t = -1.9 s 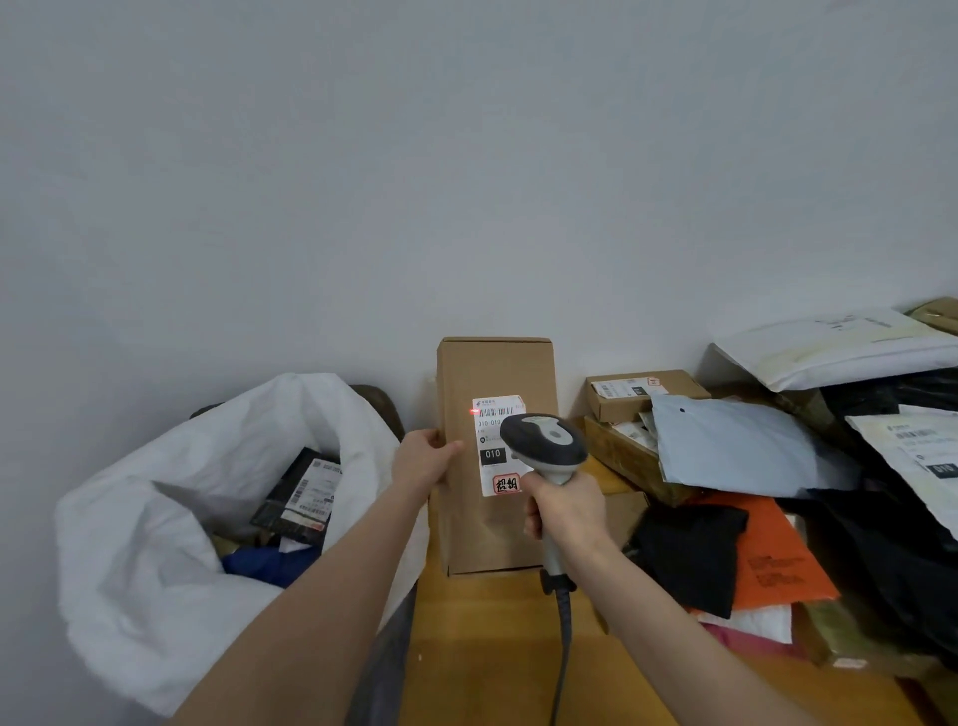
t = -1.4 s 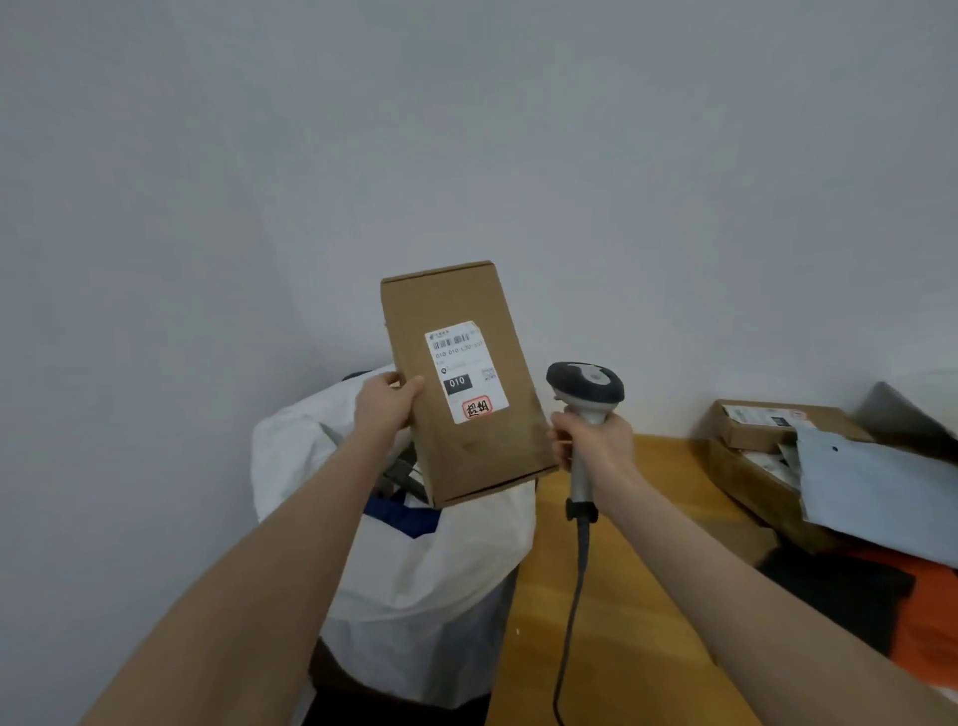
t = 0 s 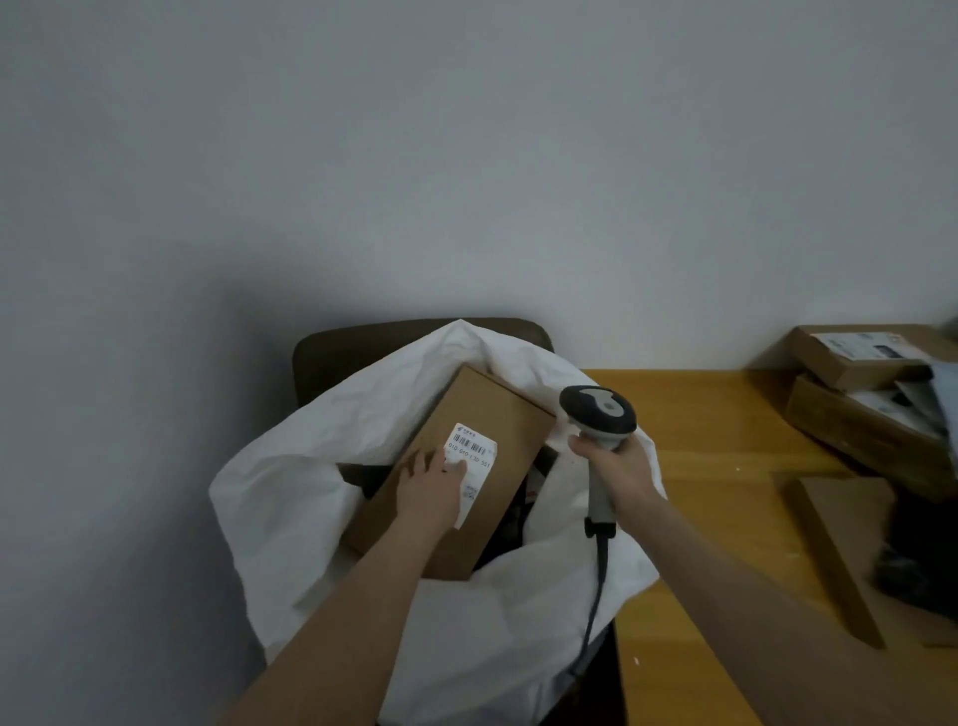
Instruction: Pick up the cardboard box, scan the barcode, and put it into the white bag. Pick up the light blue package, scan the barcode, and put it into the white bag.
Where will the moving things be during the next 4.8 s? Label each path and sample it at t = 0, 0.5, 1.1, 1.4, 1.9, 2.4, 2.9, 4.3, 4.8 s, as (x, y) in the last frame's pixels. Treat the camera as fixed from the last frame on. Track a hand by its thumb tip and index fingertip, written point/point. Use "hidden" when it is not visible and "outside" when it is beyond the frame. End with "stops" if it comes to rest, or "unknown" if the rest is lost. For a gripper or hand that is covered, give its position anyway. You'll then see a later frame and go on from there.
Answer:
handheld barcode scanner: (599, 424) (806, 443) outside outside outside outside outside outside outside
large flat cardboard box: (457, 469) (431, 452) stops
light blue package: (946, 404) (946, 404) (946, 404) (957, 431) outside (940, 398) (846, 481) (790, 398) (782, 399)
left hand: (453, 499)/(460, 452) (618, 406)/(618, 384) outside/(953, 410) outside/(926, 424) outside (876, 358)/(869, 385) (865, 406)/(819, 373) (778, 384)/(774, 385) (779, 396)/(754, 395)
right hand: (567, 443)/(589, 428) (762, 448)/(761, 464) outside outside outside outside outside outside outside

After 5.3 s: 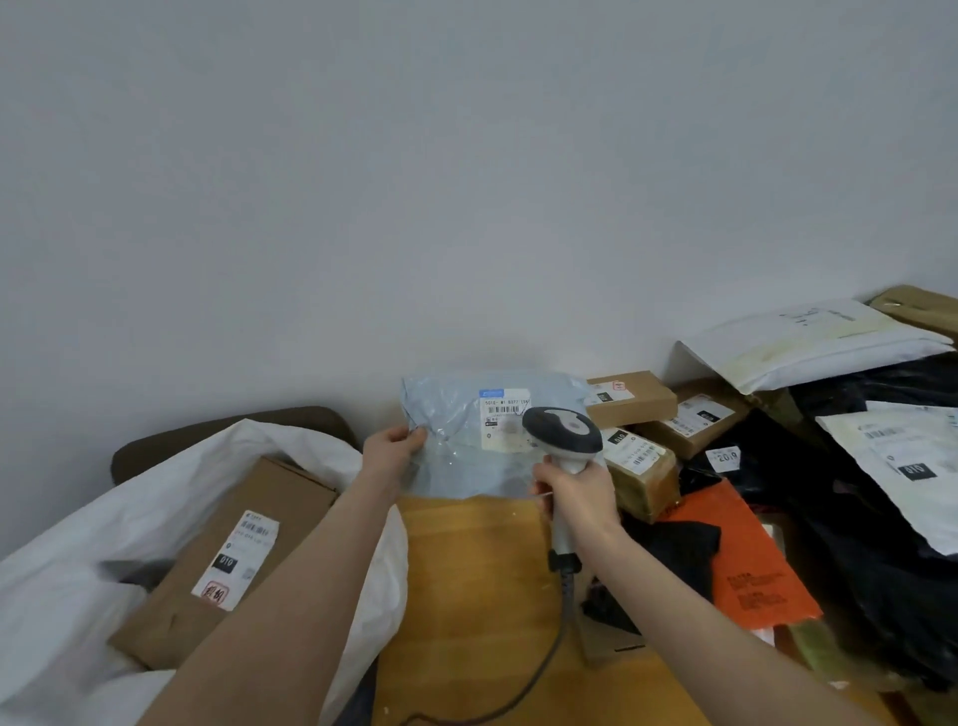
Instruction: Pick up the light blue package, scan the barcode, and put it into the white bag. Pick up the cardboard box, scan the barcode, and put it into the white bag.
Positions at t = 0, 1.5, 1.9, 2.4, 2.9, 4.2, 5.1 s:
handheld barcode scanner: (564, 443) (186, 558) (209, 535) (377, 520) (707, 589) (661, 424) (680, 498)
light blue package: (486, 434) (252, 558) (233, 567) (205, 563) stops
tape-wrapped cardboard box: (638, 469) (638, 469) (638, 469) (638, 469) (638, 469) (612, 456) (582, 442)
left hand: (425, 433)/(424, 433) (57, 536)/(25, 515) (101, 534)/(98, 525) (281, 517)/(287, 495) (573, 560)/(566, 524) (591, 445)/(605, 467) (576, 498)/(546, 469)
right hand: (537, 476)/(538, 477) (148, 583)/(210, 547) (191, 570)/(206, 562) (349, 529)/(355, 546) (661, 602)/(669, 623) (640, 444)/(650, 444) (654, 533)/(655, 539)

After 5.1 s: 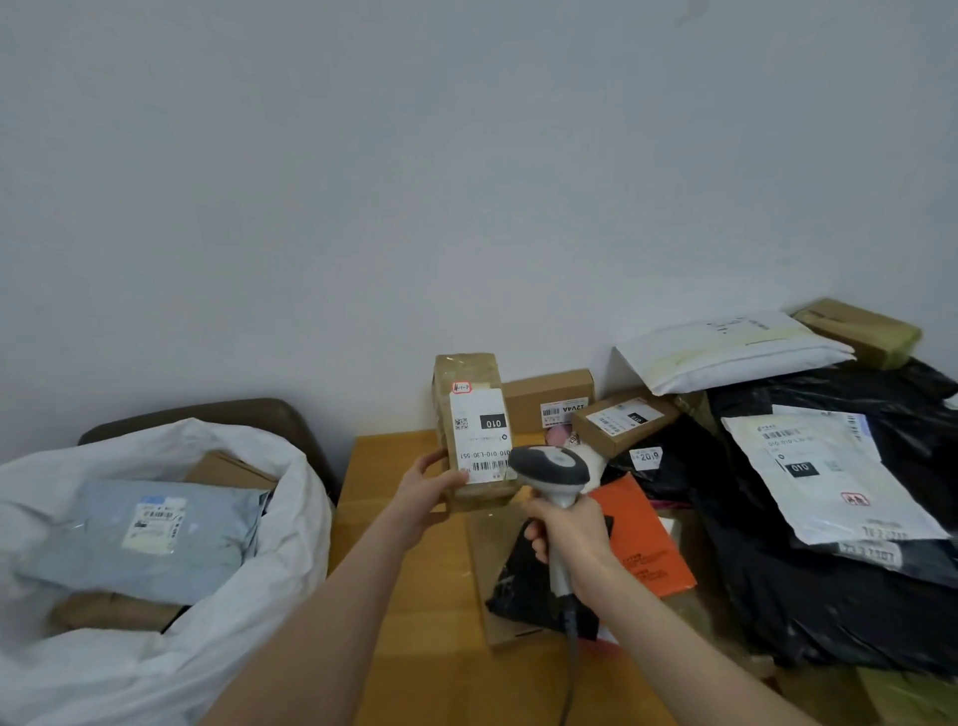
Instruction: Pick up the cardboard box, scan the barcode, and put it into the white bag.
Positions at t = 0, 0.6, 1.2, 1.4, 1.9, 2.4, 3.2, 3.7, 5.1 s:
handheld barcode scanner: (552, 479) (534, 511) (537, 513) (528, 512) (341, 462) (176, 477) (233, 457) (426, 423) (534, 406)
tape-wrapped cardboard box: (474, 427) (467, 428) (461, 425) (453, 426) (291, 446) (125, 524) (95, 537) (108, 529) (108, 529)
small cardboard box labeled 12V4A: (546, 401) (546, 401) (546, 401) (546, 401) (546, 401) (546, 401) (546, 401) (546, 401) (462, 423)
left hand: (471, 479)/(454, 454) (460, 481)/(440, 454) (454, 483)/(434, 455) (449, 485)/(427, 458) (254, 492)/(247, 476) (82, 560)/(65, 528) (130, 479)/(113, 458) (360, 428)/(363, 404) (407, 386)/(402, 384)
right hand: (525, 509)/(526, 515) (508, 550)/(511, 559) (512, 556)/(514, 564) (503, 557)/(505, 565) (318, 500)/(319, 502) (158, 509)/(156, 510) (211, 476)/(211, 485) (404, 435)/(404, 446) (509, 412)/(522, 421)

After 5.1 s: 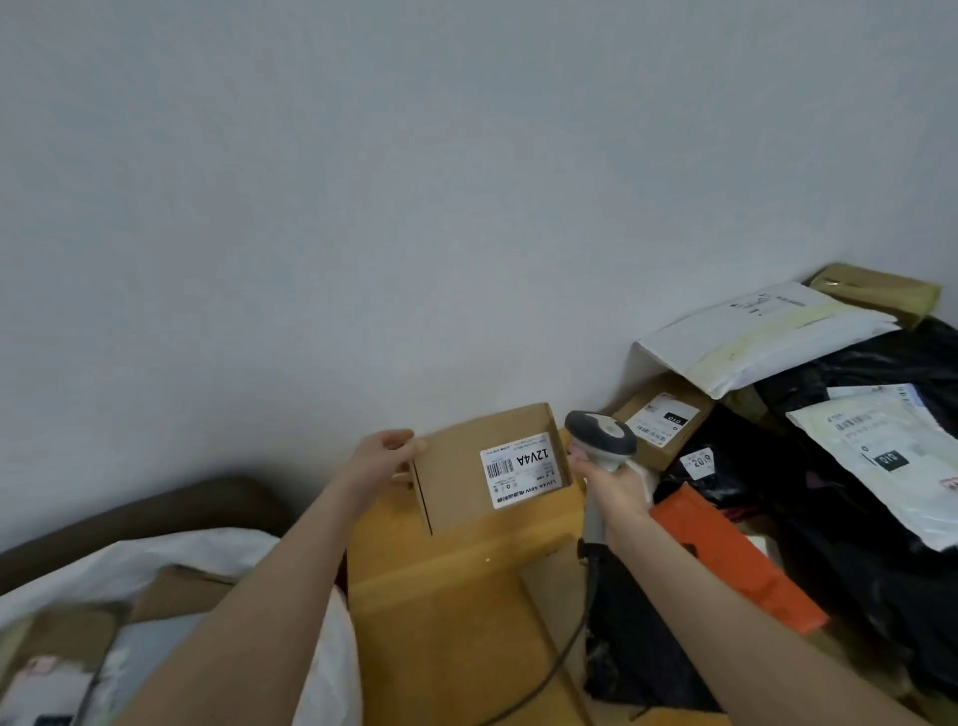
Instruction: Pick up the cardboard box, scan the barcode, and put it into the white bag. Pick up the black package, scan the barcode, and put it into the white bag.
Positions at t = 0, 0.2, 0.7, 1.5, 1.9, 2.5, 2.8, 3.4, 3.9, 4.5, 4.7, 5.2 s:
handheld barcode scanner: (600, 445) (562, 487) (468, 607) (434, 687) (318, 674) (295, 632) (311, 620) (550, 603) (795, 607) (791, 570) (790, 579) (782, 609)
small cardboard box labeled 12V4A: (491, 467) (456, 482) (404, 521) (377, 557) (131, 649) (185, 674) (205, 671) (165, 677) stops
small black package: (644, 636) (644, 636) (644, 636) (644, 636) (644, 636) (644, 636) (644, 636) (644, 636) (644, 636) (642, 621) (640, 616) (621, 585)
left hand: (427, 443)/(413, 436) (374, 477)/(364, 475) (310, 578)/(299, 530) (285, 632)/(256, 580) outside (186, 709)/(183, 638) (197, 705)/(215, 656) (431, 584)/(441, 553) outside/(656, 603) (629, 576)/(627, 576) (652, 635)/(627, 578) (643, 637)/(642, 628)
right hand: (572, 458)/(587, 464) (518, 506)/(539, 505) (431, 650)/(440, 653) outside outside (270, 686)/(266, 694) (287, 669)/(281, 678) (515, 632)/(512, 648) (751, 630)/(759, 646) (746, 592)/(751, 590) (750, 607)/(758, 611) (745, 634)/(756, 640)

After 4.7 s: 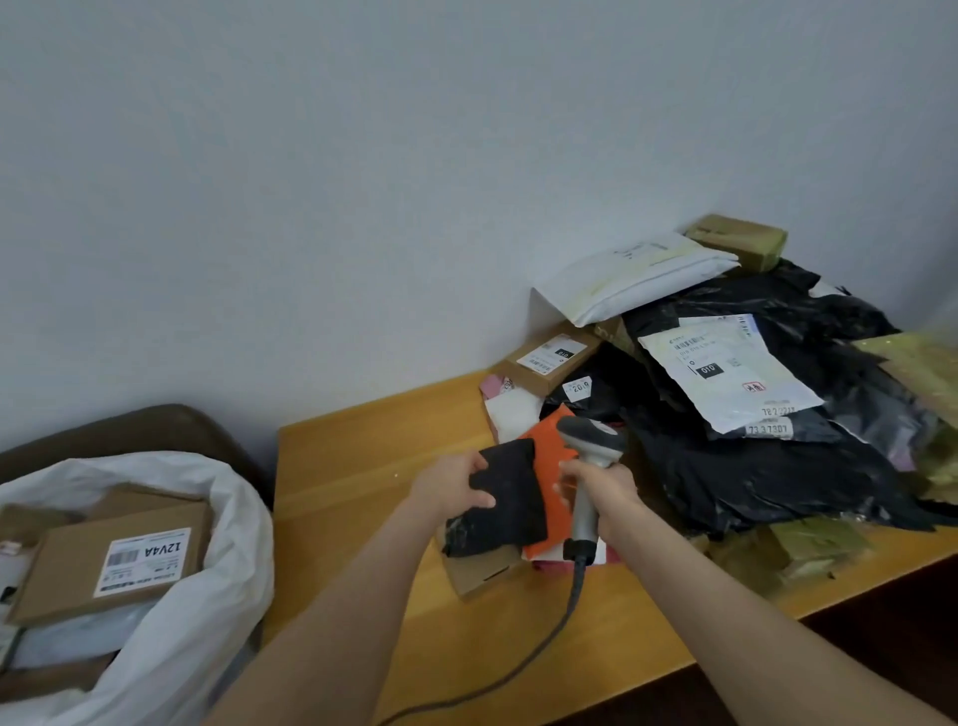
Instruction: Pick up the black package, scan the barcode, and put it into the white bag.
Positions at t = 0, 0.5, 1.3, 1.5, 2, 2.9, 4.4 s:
handheld barcode scanner: (591, 448) (593, 476) (584, 400) (600, 404) (545, 484) (501, 502) (289, 448)
small black package: (500, 497) (497, 481) (490, 424) (505, 423) (450, 415) (429, 414) (112, 534)
left hand: (493, 500)/(485, 463) (499, 512)/(502, 507) (440, 387)/(429, 383) (462, 441)/(465, 434) (411, 435)/(412, 430) (386, 436)/(383, 433) (181, 461)/(174, 438)
right hand: (560, 470)/(567, 473) (565, 497)/(570, 499) (539, 423)/(548, 423) (550, 425)/(560, 427) (518, 524)/(519, 537) (490, 551)/(490, 571) (272, 480)/(265, 488)

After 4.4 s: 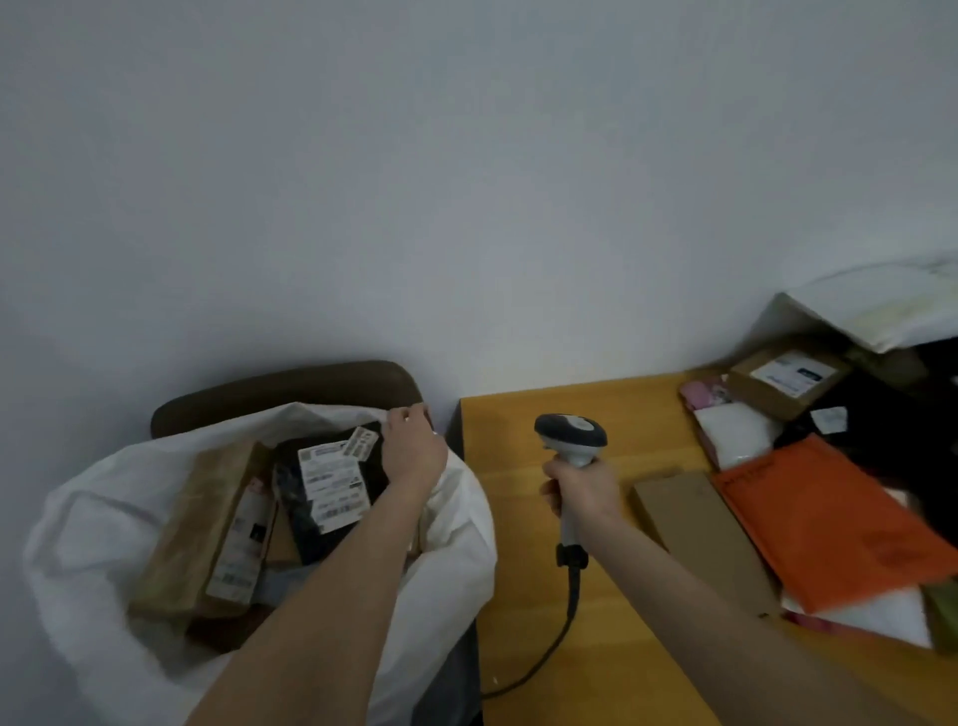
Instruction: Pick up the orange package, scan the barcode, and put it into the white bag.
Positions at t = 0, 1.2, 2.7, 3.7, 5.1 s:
handheld barcode scanner: (572, 443) outside (932, 477) (907, 482) (479, 518)
orange package: (831, 521) (769, 451) (703, 407) (678, 414) (357, 563)
left hand: (431, 430)/(419, 403) (781, 465)/(779, 460) (717, 435)/(695, 428) (690, 448)/(665, 440) (324, 553)/(318, 498)
right hand: (547, 474)/(547, 483) (927, 457)/(926, 460) (889, 507)/(889, 520) (865, 514)/(866, 526) (445, 562)/(457, 551)

